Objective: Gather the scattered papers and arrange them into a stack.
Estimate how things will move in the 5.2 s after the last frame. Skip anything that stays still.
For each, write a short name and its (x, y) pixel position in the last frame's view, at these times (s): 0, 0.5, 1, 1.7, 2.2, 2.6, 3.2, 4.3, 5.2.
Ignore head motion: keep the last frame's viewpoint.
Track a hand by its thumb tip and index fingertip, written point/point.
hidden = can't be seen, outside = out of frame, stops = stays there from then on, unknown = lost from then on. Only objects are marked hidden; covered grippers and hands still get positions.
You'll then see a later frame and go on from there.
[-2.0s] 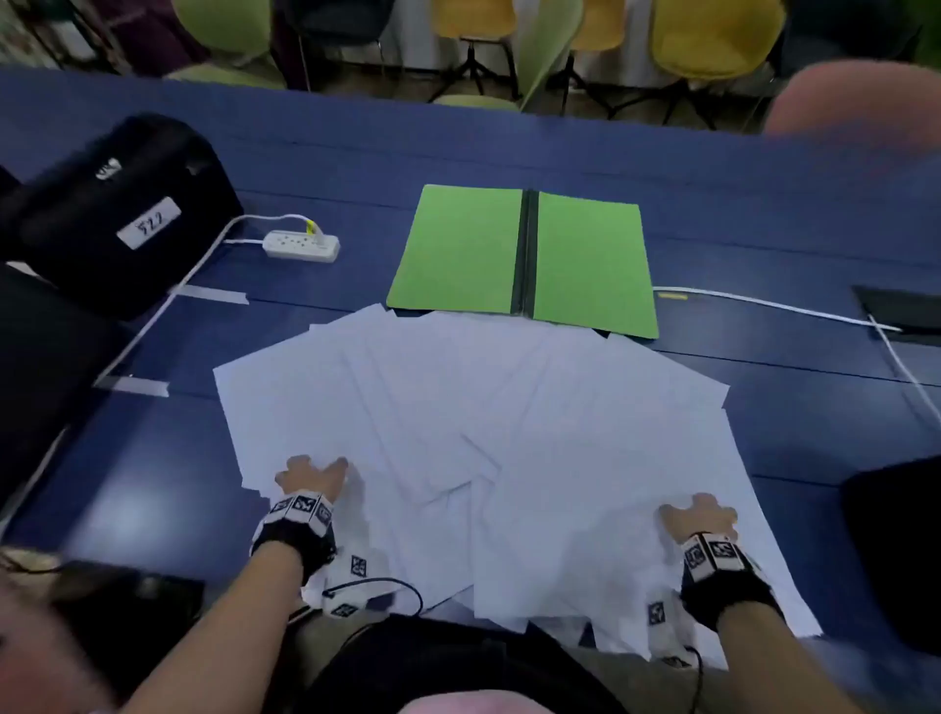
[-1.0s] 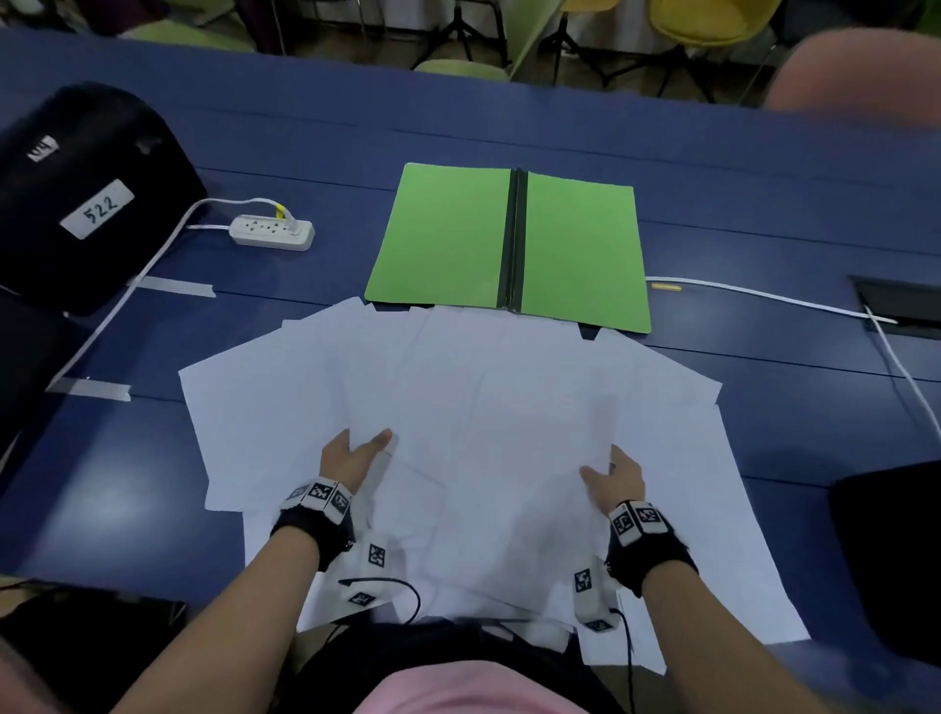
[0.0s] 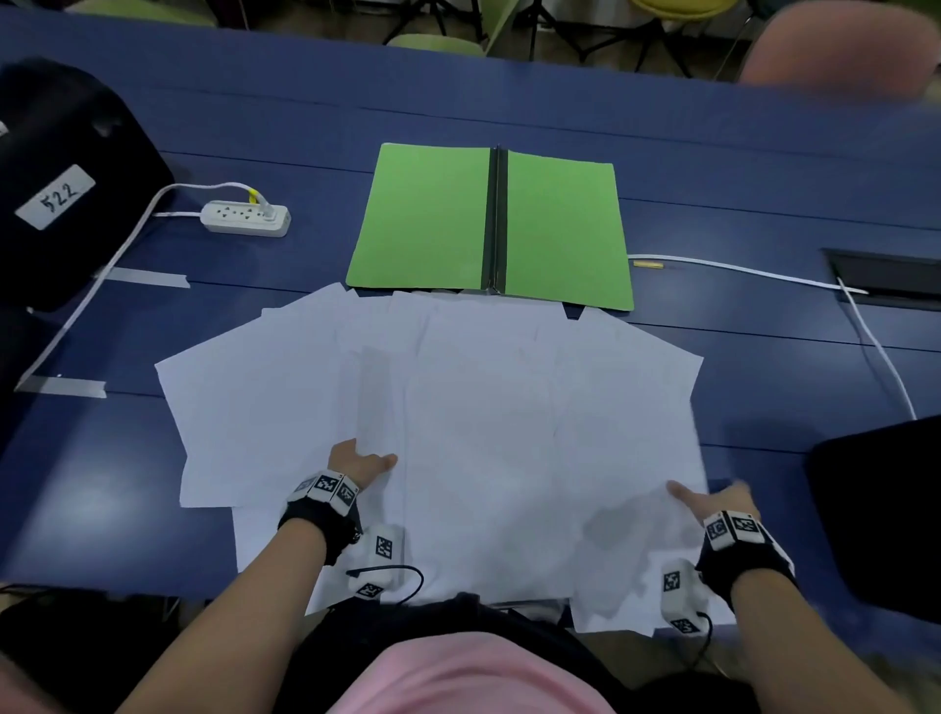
stack of white papers: (463, 445) (460, 444) (461, 445) (464, 446) (487, 427) (446, 432) (446, 441) (412, 439) (417, 400)
left hand: (393, 457)/(376, 452) (389, 456)/(374, 454) (389, 455)/(374, 455) (388, 456)/(377, 457) (391, 457)/(372, 454) (387, 449)/(375, 455) (404, 442)/(399, 440) (238, 448)/(211, 449) (213, 307)/(206, 319)
right hand: (668, 487)/(725, 491) (644, 480)/(675, 471) (627, 468)/(670, 462) (652, 471)/(667, 461) (732, 359)/(733, 352) (564, 419)/(580, 416) (535, 465)/(581, 442) (540, 467)/(564, 455) (540, 465)/(557, 458)

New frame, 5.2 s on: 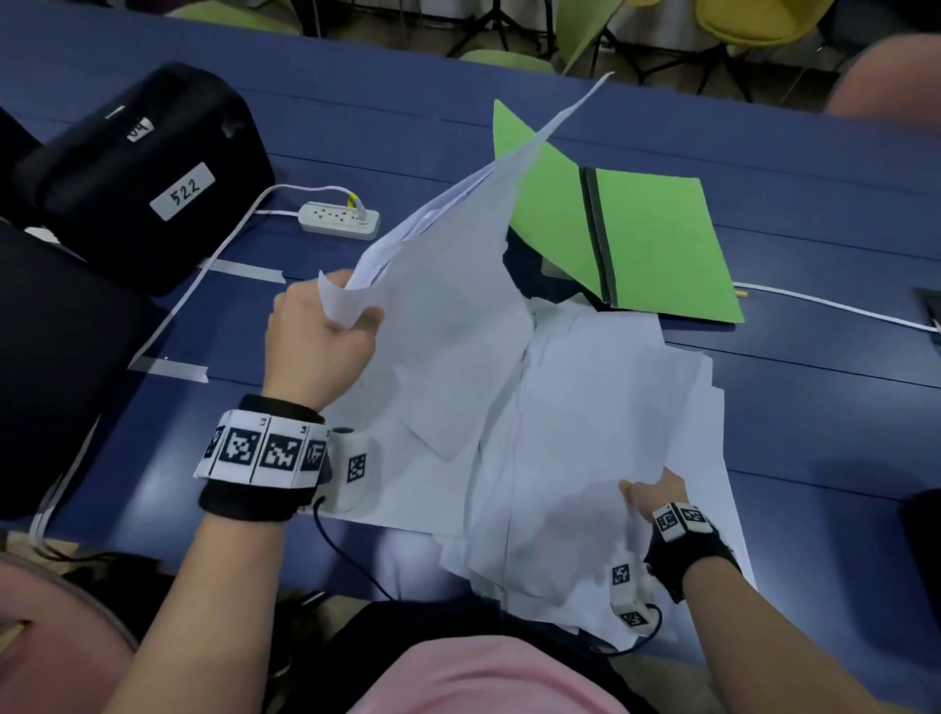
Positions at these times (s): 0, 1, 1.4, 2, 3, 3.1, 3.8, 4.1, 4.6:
stack of white papers: (529, 412) (552, 449) (551, 450) (555, 452) (552, 454) (547, 455) stops
left hand: (374, 310)/(365, 320) (440, 444)/(420, 433) (400, 407)/(401, 408) (460, 413)/(432, 407) (470, 464)/(443, 454) (450, 460)/(433, 450) (408, 469)/(399, 464) (398, 467)/(396, 464) (404, 466)/(404, 459)
right hand: (630, 487)/(644, 481) (627, 450)/(649, 473) (635, 486)/(627, 479) (600, 471)/(615, 461) (592, 468)/(616, 461) (601, 460)/(619, 449) (672, 486)/(680, 489) (684, 483)/(710, 485) (680, 475)/(695, 473)

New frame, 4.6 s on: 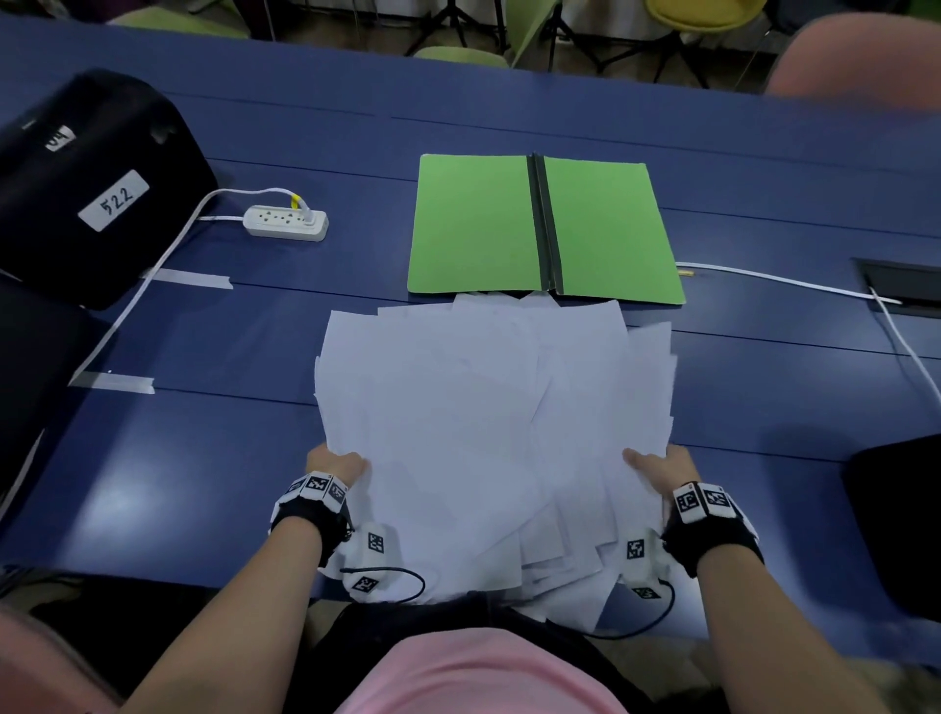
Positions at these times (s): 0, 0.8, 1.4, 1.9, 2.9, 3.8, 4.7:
stack of white papers: (494, 446) (519, 401) (464, 437) (458, 433) (471, 442) (476, 449) (525, 378)
left hand: (354, 463)/(355, 456) (353, 467)/(351, 462) (387, 423)/(338, 449) (393, 448)/(345, 454) (377, 452)/(348, 459) (381, 465)/(353, 461) (388, 469)/(365, 468)
right hand: (626, 452)/(643, 449) (815, 337)/(806, 327) (547, 433)/(557, 420) (547, 430)/(558, 422) (574, 468)/(588, 450) (586, 469)/(608, 465) (668, 291)/(679, 269)

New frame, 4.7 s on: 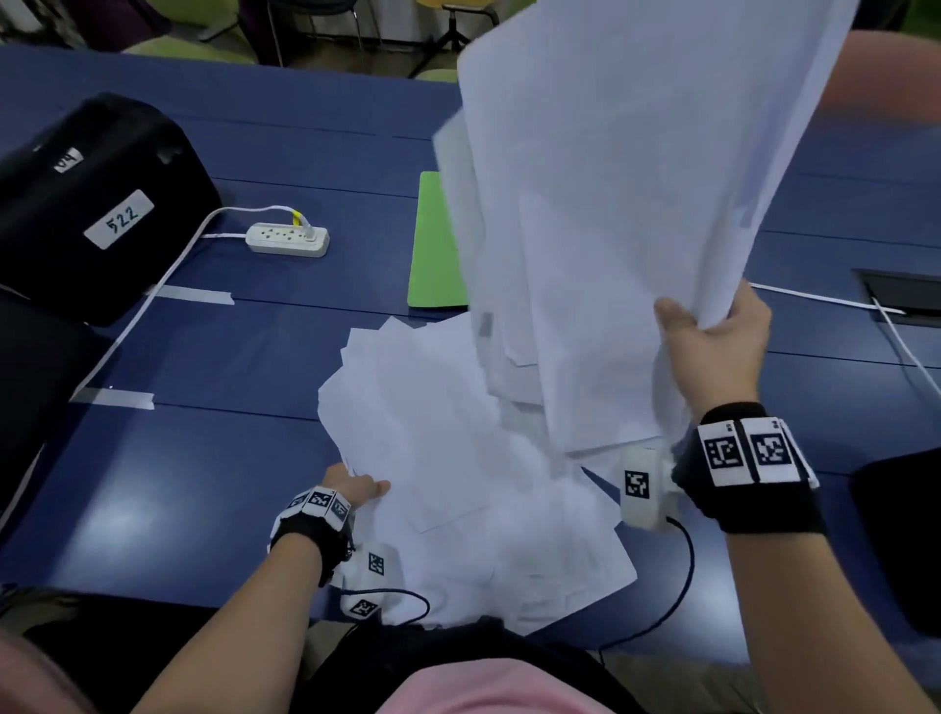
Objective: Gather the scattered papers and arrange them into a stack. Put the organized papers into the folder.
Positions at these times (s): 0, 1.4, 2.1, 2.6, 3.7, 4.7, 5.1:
stack of white papers: (522, 390) (473, 456) (499, 459) (494, 466) (544, 288) (543, 288) (548, 277)
left hand: (386, 484)/(363, 483) (358, 428)/(356, 455) (390, 424)/(377, 430) (422, 439)/(402, 436) (459, 335)/(433, 309) (474, 332)/(450, 305) (464, 320)/(430, 279)
right hand: (663, 301)/(673, 279) (551, 455)/(601, 445) (565, 498)/(573, 465) (550, 482)/(577, 483) (613, 327)/(638, 337) (607, 350)/(620, 348) (624, 347)/(628, 345)

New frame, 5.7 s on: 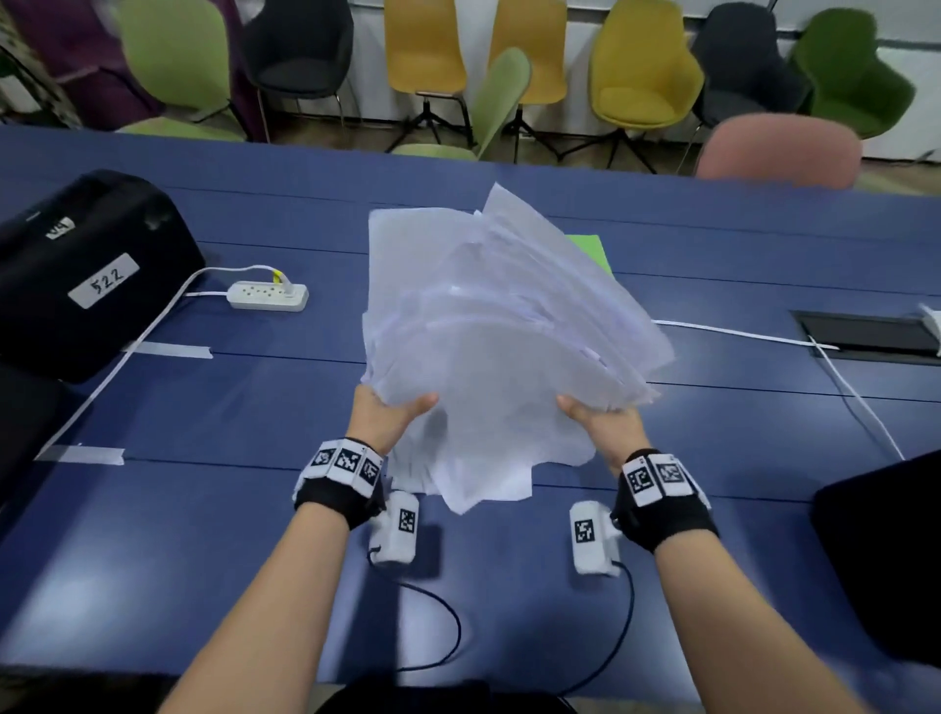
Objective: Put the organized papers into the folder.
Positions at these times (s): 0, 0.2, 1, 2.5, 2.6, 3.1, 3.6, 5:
stack of white papers: (497, 346) (508, 315) (493, 338) (518, 344) (522, 338) (515, 358) (511, 337) (498, 358)
left hand: (437, 395)/(413, 361) (423, 359)/(393, 340) (434, 373)/(418, 347) (474, 425)/(442, 332) (477, 411)/(434, 337) (445, 397)/(441, 349) (449, 364)/(429, 325) (470, 329)/(428, 301)
right hand: (563, 394)/(585, 385) (575, 368)/(611, 354) (560, 383)/(568, 366) (557, 382)/(571, 367) (561, 374)/(577, 359) (565, 392)/(575, 383) (571, 342)/(591, 324) (544, 323)/(559, 338)

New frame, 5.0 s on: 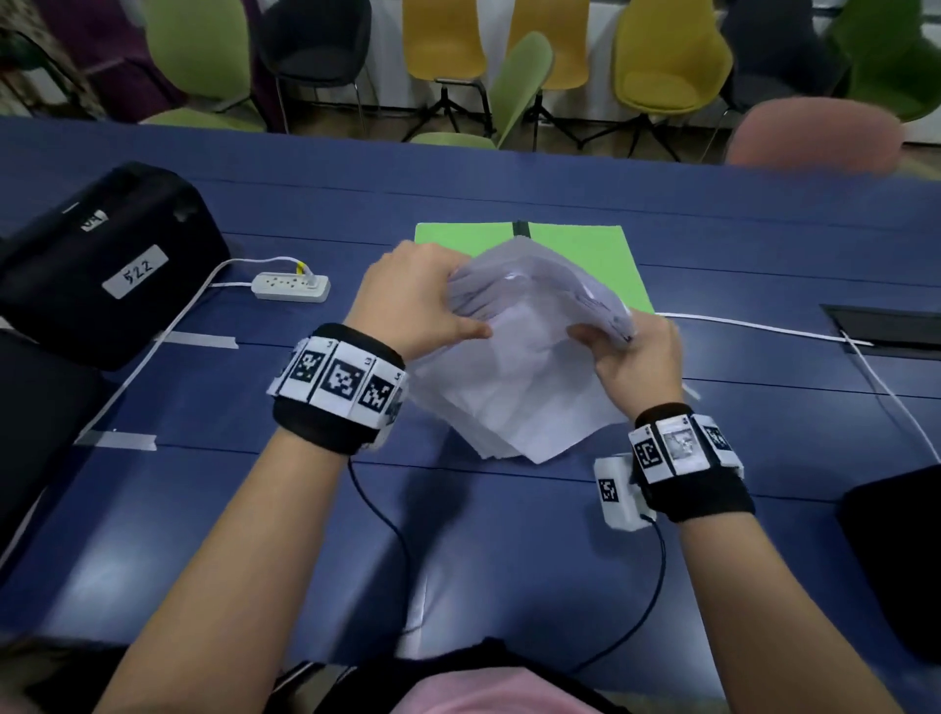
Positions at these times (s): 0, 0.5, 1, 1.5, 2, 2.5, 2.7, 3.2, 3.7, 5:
stack of white papers: (526, 353) (508, 443) (482, 503) (495, 430) (511, 367) (512, 397) (517, 404) (514, 369) (512, 380) (510, 381)
left hand: (499, 324)/(457, 296) (455, 412)/(441, 396) (399, 492)/(377, 486) (403, 431)/(393, 423) (427, 392)/(420, 381) (418, 416)/(409, 387) (430, 409)/(417, 383) (450, 411)/(443, 398) (403, 324)/(411, 357) (453, 364)/(437, 349)
right hand: (572, 318)/(587, 334) (531, 362)/(540, 344) (562, 488)/(589, 488) (580, 432)/(580, 422) (576, 417)/(591, 415) (592, 428)/(602, 407) (595, 435)/(603, 416) (552, 414)/(574, 392) (592, 392)/(605, 379) (608, 328)/(615, 341)

